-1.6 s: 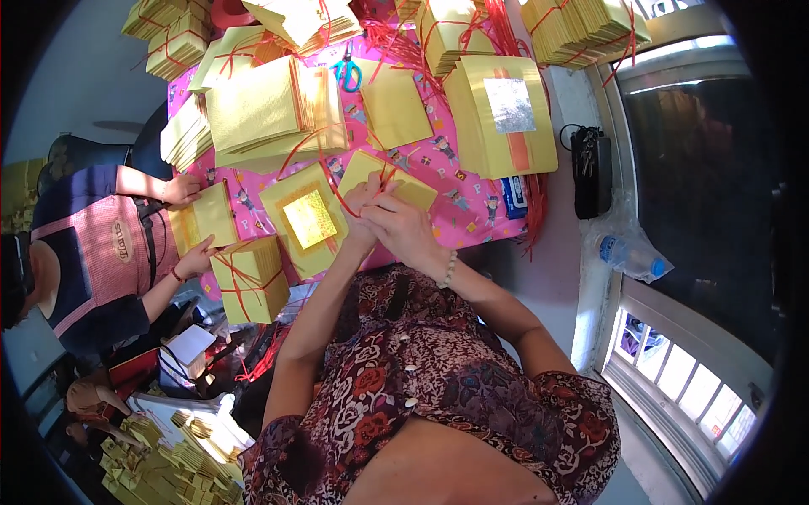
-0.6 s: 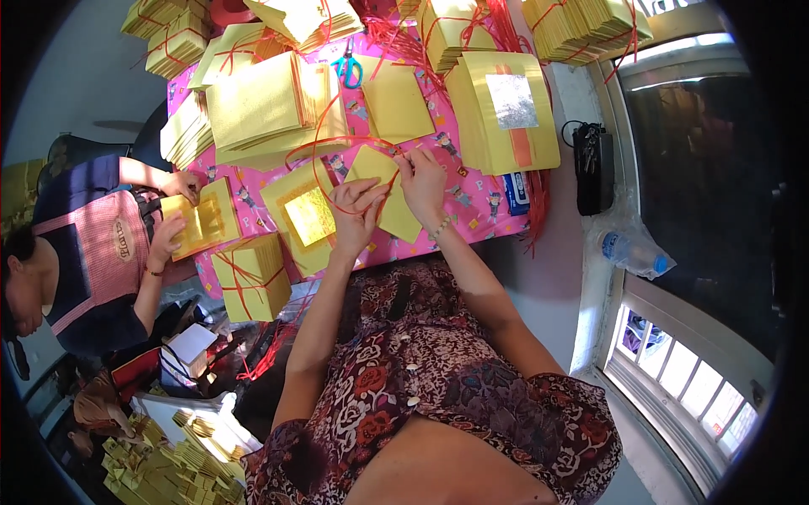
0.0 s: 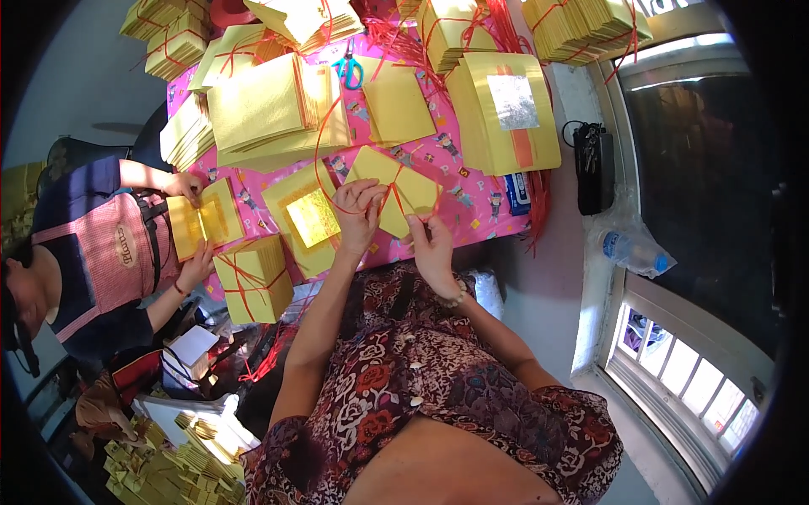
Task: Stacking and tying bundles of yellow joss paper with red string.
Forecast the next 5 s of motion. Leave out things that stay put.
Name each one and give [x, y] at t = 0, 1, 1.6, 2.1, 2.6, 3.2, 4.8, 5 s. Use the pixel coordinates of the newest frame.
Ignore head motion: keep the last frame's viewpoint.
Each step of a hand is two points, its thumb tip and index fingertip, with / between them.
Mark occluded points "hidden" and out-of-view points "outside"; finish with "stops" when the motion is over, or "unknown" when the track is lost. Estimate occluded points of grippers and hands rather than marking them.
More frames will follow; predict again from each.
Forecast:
red string: [393, 188] [385, 190] [382, 192] [379, 205] [400, 183] [423, 177] [433, 183] [434, 192]
left hand: [381, 196]/[382, 190] [355, 177]/[356, 172] [337, 161]/[343, 165] [345, 166]/[352, 170] [332, 173]/[346, 173] [412, 190]/[417, 184] [436, 180]/[426, 190] [429, 191]/[428, 189]
right hand: [410, 218]/[409, 222] [436, 211]/[431, 215] [430, 206]/[423, 211] [438, 200]/[433, 205] [455, 185]/[452, 187] [448, 192]/[449, 189] stops

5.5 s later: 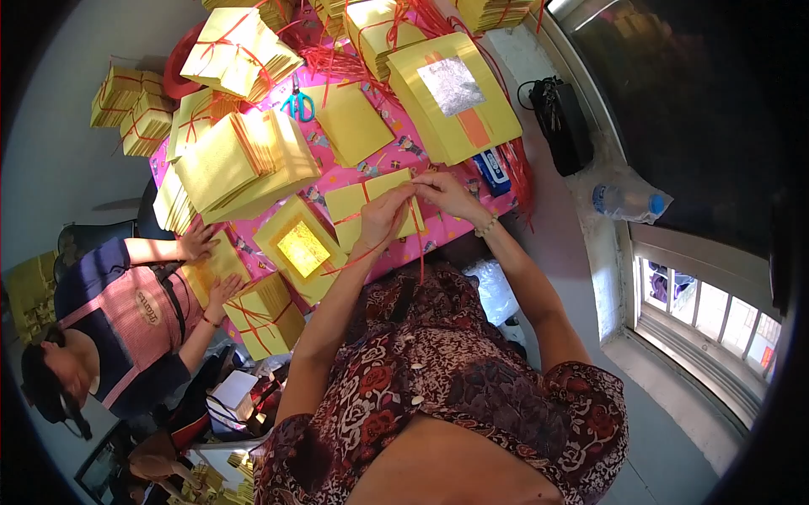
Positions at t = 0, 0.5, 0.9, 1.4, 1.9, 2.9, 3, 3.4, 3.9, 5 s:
left hand: [407, 199]/[412, 191] [406, 204]/[408, 195] [396, 208]/[401, 200] [388, 207]/[391, 200] [398, 197]/[407, 190] [415, 194]/[409, 194] [415, 197]/[406, 198] [409, 195]/[410, 193] [405, 206]/[409, 203] [394, 204]/[391, 198]
right hand: [414, 188]/[406, 187] [420, 195]/[431, 193] [434, 194]/[457, 201] [432, 194]/[444, 206] [431, 190]/[440, 200] [418, 180]/[416, 185] [418, 175]/[416, 177] [424, 213]/[427, 212] [414, 200]/[414, 194] [428, 195]/[433, 192]

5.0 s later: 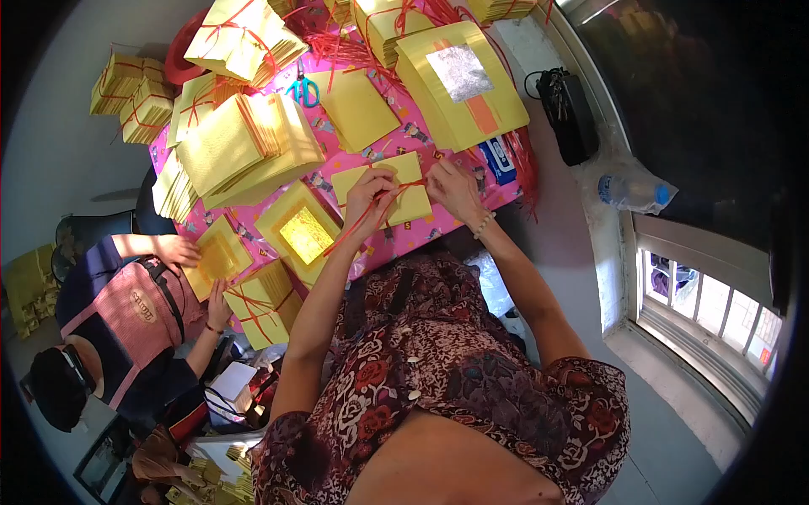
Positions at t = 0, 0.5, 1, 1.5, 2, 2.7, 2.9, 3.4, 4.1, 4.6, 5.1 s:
yellow joss paper bundle: [380, 192] [382, 193] [392, 209] stops
red string: [407, 186] [392, 192] [390, 208] stops
left hand: [398, 193]/[395, 186] [335, 203]/[336, 187] [358, 193]/[353, 192] [363, 194]/[349, 184] [367, 193]/[346, 184] [354, 204]/[354, 197] [373, 207]/[364, 199] [379, 210]/[364, 201] [377, 211]/[366, 205] [374, 209]/[366, 207] [372, 210]/[360, 196]
right hand: [433, 184]/[438, 181] [430, 193]/[426, 179] [434, 171]/[429, 186] [418, 185]/[428, 167] [422, 174]/[420, 171] [425, 187]/[421, 174] [416, 198]/[419, 181] [418, 199]/[422, 179] [416, 193]/[418, 179] [417, 196]/[418, 183] [420, 190]/[422, 175]

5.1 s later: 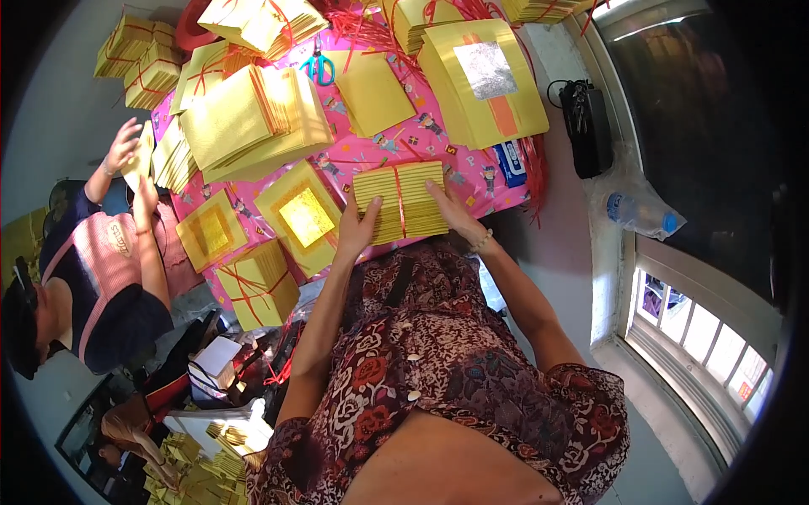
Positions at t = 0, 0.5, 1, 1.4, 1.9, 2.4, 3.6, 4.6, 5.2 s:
yellow joss paper bundle: [401, 202] [399, 200] [403, 194] [389, 177] [396, 197] [396, 196] [395, 196] [394, 196] [386, 196]
red string: [401, 201] [399, 198] [399, 174] [394, 175] [394, 194] [396, 195] [393, 195] [394, 195] [383, 196]
left hand: [378, 198]/[366, 182] [368, 188]/[365, 178] [342, 174]/[368, 175] [331, 176]/[344, 171] [344, 194]/[341, 177] [379, 193]/[354, 178] [362, 182]/[348, 175] [366, 181]/[347, 172] [351, 188]/[353, 183]
right hand: [428, 183]/[431, 168] [420, 180]/[436, 151] [439, 166]/[425, 168] [444, 156]/[436, 154] [441, 182]/[435, 170] [420, 178]/[425, 160] [429, 161]/[428, 151] [419, 167]/[427, 150] [426, 191]/[420, 175]

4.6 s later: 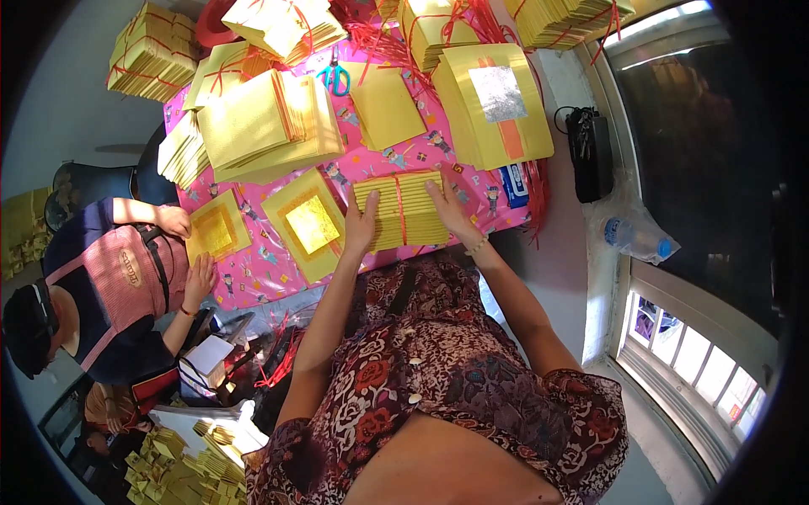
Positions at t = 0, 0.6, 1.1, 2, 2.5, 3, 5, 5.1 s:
yellow joss paper bundle: [401, 210] [394, 211] [401, 178] [297, 113] [148, 222] [69, 102] [116, 75] [116, 75]
red string: [401, 208] [390, 209] [401, 186] [382, 111] [195, 142] [88, 67] hidden hidden
left hand: [375, 193]/[356, 183] [359, 198]/[361, 194] [338, 179]/[380, 174] [263, 162]/[231, 150] [215, 221]/[172, 223] [83, 110]/[102, 99] [319, 252]/[305, 251] [317, 252]/[303, 251]
right hand: [427, 183]/[436, 167] [433, 207]/[427, 191] [417, 220]/[444, 152] [394, 131]/[360, 104] [237, 190]/[237, 148] [404, 216]/[400, 207] [352, 245]/[368, 223] [353, 243]/[367, 224]

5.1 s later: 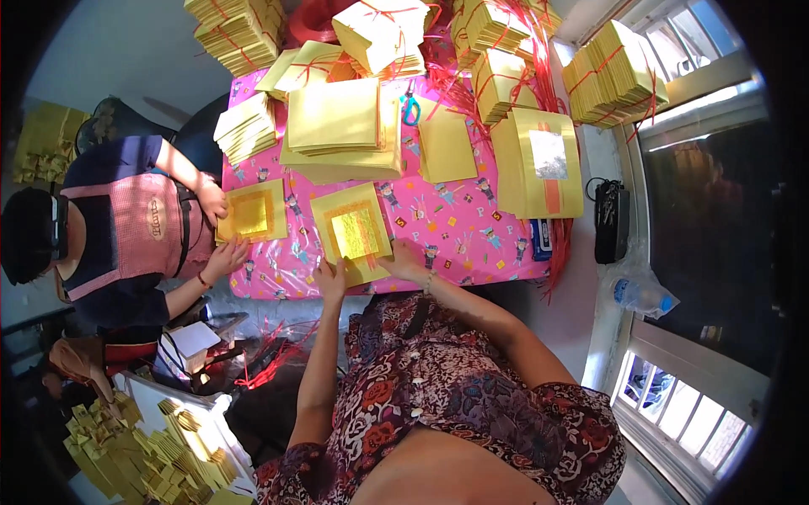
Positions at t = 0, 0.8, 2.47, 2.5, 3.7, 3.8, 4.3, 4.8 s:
yellow joss paper bundle with red bow: [382, 34] [382, 34] [448, 51] [445, 64] [447, 140] stops
left hand: [340, 261]/[326, 258] [371, 196]/[366, 186] [433, 166]/[423, 147] [436, 164]/[424, 144] [445, 173]/[431, 146] [447, 174]/[436, 145] [441, 157]/[438, 142] [441, 131]/[443, 135]
right hand: [378, 260]/[393, 246] [495, 122]/[504, 111] [465, 21]/[465, 24] [471, 35]/[469, 38] [453, 169]/[462, 163] [455, 168]/[463, 169] [459, 155]/[463, 153] [455, 154]/[459, 140]

